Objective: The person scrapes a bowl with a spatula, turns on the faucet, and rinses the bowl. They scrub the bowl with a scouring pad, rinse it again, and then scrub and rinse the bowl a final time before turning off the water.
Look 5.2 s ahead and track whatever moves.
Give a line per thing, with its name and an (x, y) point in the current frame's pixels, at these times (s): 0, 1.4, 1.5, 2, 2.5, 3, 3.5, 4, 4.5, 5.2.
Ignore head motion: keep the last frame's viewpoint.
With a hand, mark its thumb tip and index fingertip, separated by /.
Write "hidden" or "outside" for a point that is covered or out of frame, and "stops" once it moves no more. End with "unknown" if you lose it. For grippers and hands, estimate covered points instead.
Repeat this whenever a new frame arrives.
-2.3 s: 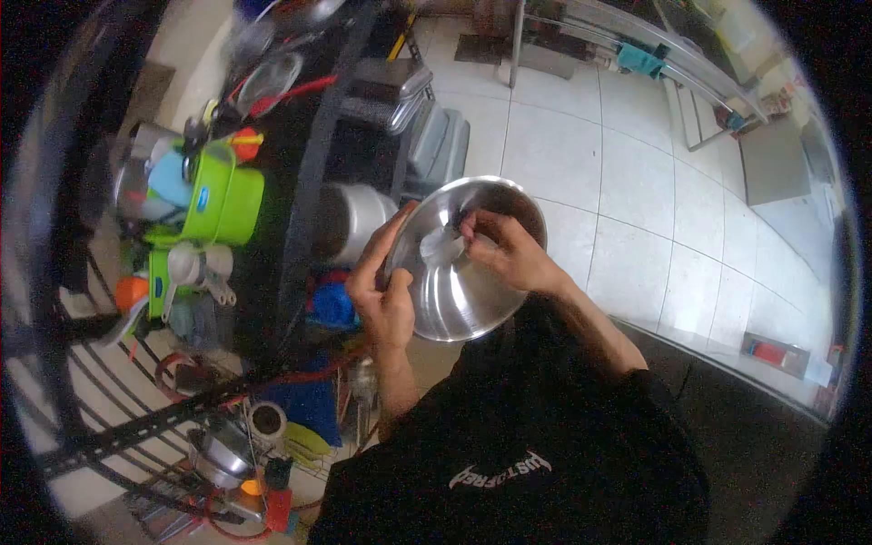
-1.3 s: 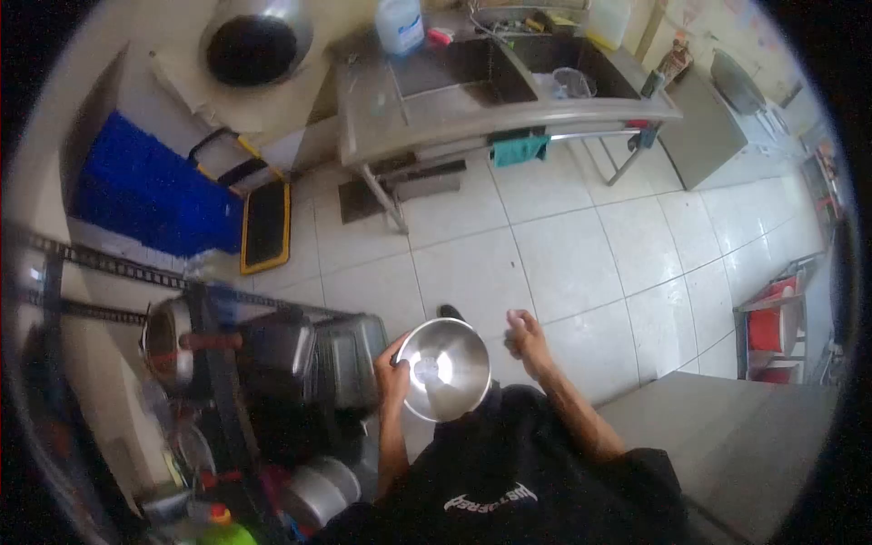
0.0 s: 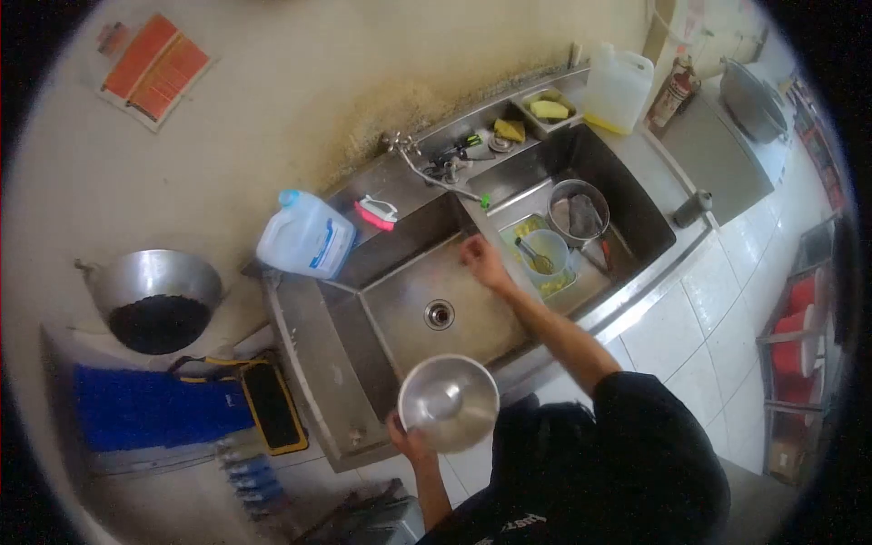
stainless steel mixing bowl: (448, 403) (428, 296) (425, 295) (451, 325) (459, 358) (450, 357) (445, 356) (456, 339) (528, 253) (541, 252)
metal spatula with black handle: hidden (480, 174) (484, 242) (477, 324) (485, 360) (478, 366) (468, 368) (509, 319) (551, 270) (554, 278)
left hand: (417, 425)/(406, 408) (404, 311)/(394, 307) (401, 309)/(389, 301) (422, 335)/(417, 315) (431, 364)/(431, 344) (424, 364)/(422, 343) (417, 364)/(414, 344) (426, 352)/(420, 333) (499, 264)/(494, 238) (513, 259)/(507, 234)
right hand: (464, 246)/(465, 244) (500, 157)/(503, 156) (505, 233)/(504, 222) (489, 317)/(482, 309) (500, 355)/(492, 348) (493, 367)/(487, 357) (481, 371)/(477, 360) (523, 319)/(519, 305) (564, 275)/(558, 266) (563, 279)/(559, 275)

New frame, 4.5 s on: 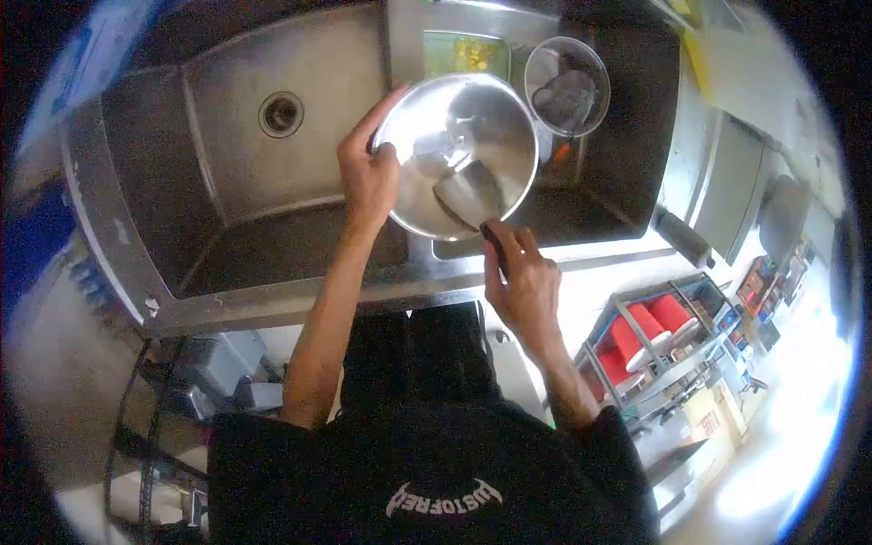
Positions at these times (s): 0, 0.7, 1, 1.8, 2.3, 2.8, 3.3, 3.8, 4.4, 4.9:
stainless steel mixing bowl: (455, 157) (483, 171) (483, 166) (479, 155) (336, 91) (297, 80) (292, 49) (297, 41) (320, 36) (320, 58)
metal spatula with black handle: (477, 202) (470, 210) (471, 209) (451, 202) outside outside outside stops
left hand: (384, 142)/(403, 84) (418, 145)/(437, 94) (415, 146)/(435, 88) (408, 130)/(422, 82) (270, 124)/(240, 104) (246, 107)/(231, 88) (243, 71)/(233, 47) (281, 40)/(287, 23) (278, 27)/(286, 14) (289, 40)/(295, 35)
right hand: (493, 242)/(495, 216) (486, 234)/(485, 217) (486, 235)/(488, 214) (474, 230)/(472, 209) (598, 26)/outside outside unknown

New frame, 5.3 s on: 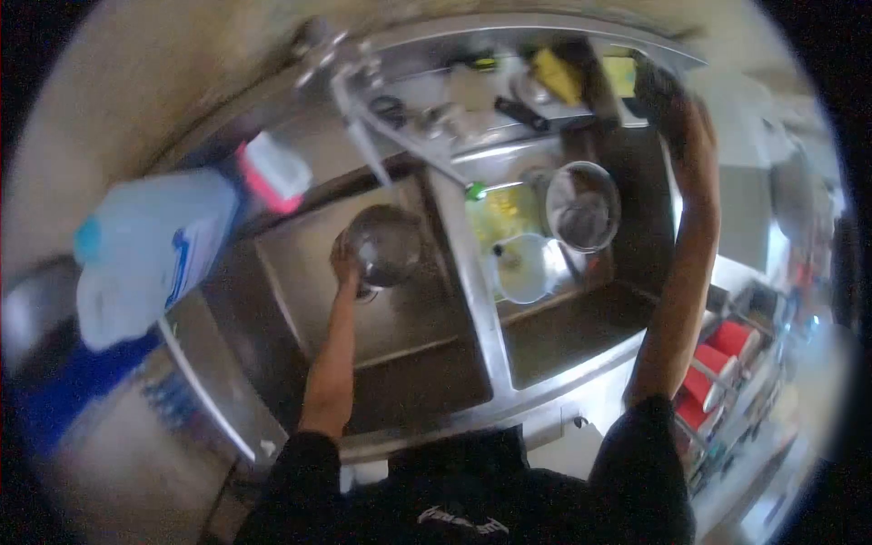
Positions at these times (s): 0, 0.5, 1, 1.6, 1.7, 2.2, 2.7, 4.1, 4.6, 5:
stainless steel mixing bowl: (383, 247) (395, 229) (395, 229) (390, 217) (394, 228) stops
steel wool scouring pad: (654, 90) (403, 234) (390, 235) (400, 235) (397, 244) (397, 237) (393, 243) (407, 240) (406, 220) (404, 241)
left hand: (353, 242)/(345, 235) (361, 222)/(355, 209) (365, 230)/(356, 214) (361, 223)/(351, 205) (359, 218)/(350, 201) (363, 224)/(353, 202) (365, 229)/(359, 213) (357, 231)/(349, 219) stops
right hand: (679, 89)/(655, 78) (402, 232)/(412, 213) (377, 228)/(384, 225) (396, 228)/(401, 221) (391, 231)/(395, 224) (388, 223)/(394, 216) (396, 233)/(401, 227) (407, 232)/(414, 220) (399, 224)/(400, 215) (402, 229)/(402, 219)

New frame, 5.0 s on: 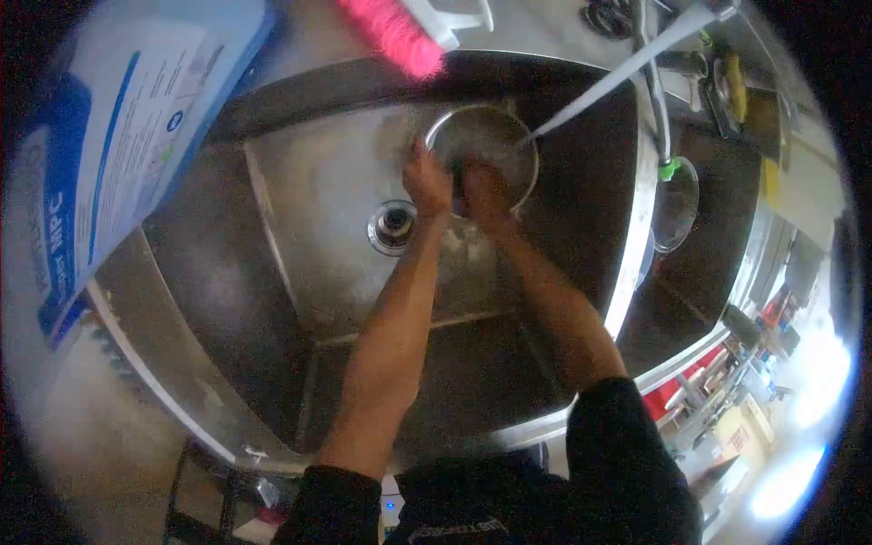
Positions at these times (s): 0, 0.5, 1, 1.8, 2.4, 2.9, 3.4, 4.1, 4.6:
stainless steel mixing bowl: (481, 161) (482, 154) (482, 155) (480, 152) (479, 162) (476, 147) (500, 177) (468, 192) (481, 196)
steel wool scouring pad: (470, 181) (460, 166) (463, 167) (480, 136) (481, 174) (487, 144) (617, 229) (741, 69) (740, 70)
left hand: (435, 157)/(418, 133) (435, 151)/(416, 131) (438, 158)/(422, 131) (440, 152)/(425, 128) (436, 147)/(429, 125) (433, 140)/(415, 119) (458, 162)/(442, 134) (459, 222)/(466, 208) (439, 181)/(434, 144)
right hand: (473, 165)/(474, 152) (465, 158)/(467, 147) (471, 152)/(470, 135) (468, 141)/(468, 129) (472, 156)/(478, 147) (476, 139)/(480, 129) (646, 256)/(666, 202) (760, 107)/(784, 104) (679, 26)/(682, 5)

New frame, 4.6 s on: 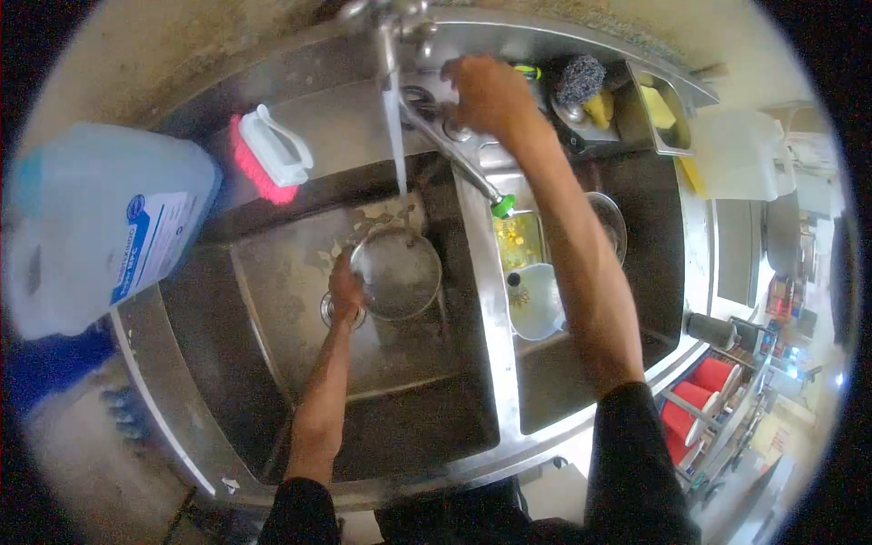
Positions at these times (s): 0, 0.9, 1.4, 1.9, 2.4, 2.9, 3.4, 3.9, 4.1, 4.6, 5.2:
stainless steel mixing bowl: (395, 274) (398, 272) (399, 273) (398, 270) (397, 271) (399, 272) (400, 270) (401, 270) (394, 275) (277, 304) (342, 298)
black-handled scissors: (421, 104) (413, 294) (411, 288) (409, 288) (422, 292) (399, 299) (428, 273) (401, 273) (395, 264) (310, 114) (318, 131)
left hand: (361, 267)/(351, 239) (362, 258)/(357, 249) (362, 259)/(355, 251) (367, 261)/(359, 248) (365, 263)/(359, 254) (361, 262)/(352, 252) (368, 261)/(359, 251) (365, 263)/(357, 246) (355, 274)/(345, 262) (256, 332)/(250, 331) (300, 344)/(264, 298)
right hand: (449, 89)/(450, 69) (401, 291)/(405, 283) (413, 278)/(402, 276) (411, 280)/(399, 273) (408, 285)/(403, 276) (408, 288)/(413, 280) (403, 273)/(410, 266) (396, 262)/(400, 252) (393, 269)/(401, 260) (332, 149)/(337, 128) (349, 311)/(345, 270)

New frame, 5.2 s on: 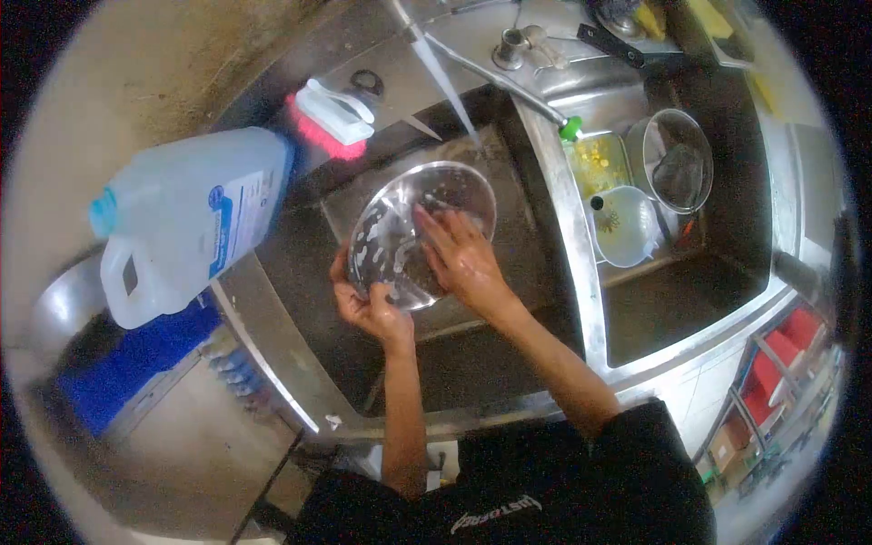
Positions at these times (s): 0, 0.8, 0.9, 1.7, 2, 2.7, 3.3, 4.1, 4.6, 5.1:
stainless steel mixing bowl: (421, 234) (397, 235) (400, 235) (419, 240) (421, 238) (450, 233) (474, 198) (482, 194) (490, 202) (479, 190)
steel wool scouring pad: (617, 5) (617, 5) (617, 5) (617, 5) (617, 5) (617, 5) outside (477, 202) (490, 205) (492, 191)
left hand: (385, 281)/(348, 245) (360, 297)/(308, 265) (361, 299)/(308, 266) (383, 310)/(324, 268) (389, 307)/(338, 264) (410, 287)/(373, 248) (443, 201)/(421, 193) (451, 188)/(440, 170) (456, 199)/(447, 179) (449, 196)/(436, 175)
right hand: (431, 246)/(421, 209) (405, 252)/(396, 196) (405, 249)/(398, 193) (418, 240)/(410, 202) (401, 246)/(416, 218) (446, 200)/(457, 196) outside (469, 196)/(467, 181) (481, 203)/(473, 191) (474, 194)/(475, 184)

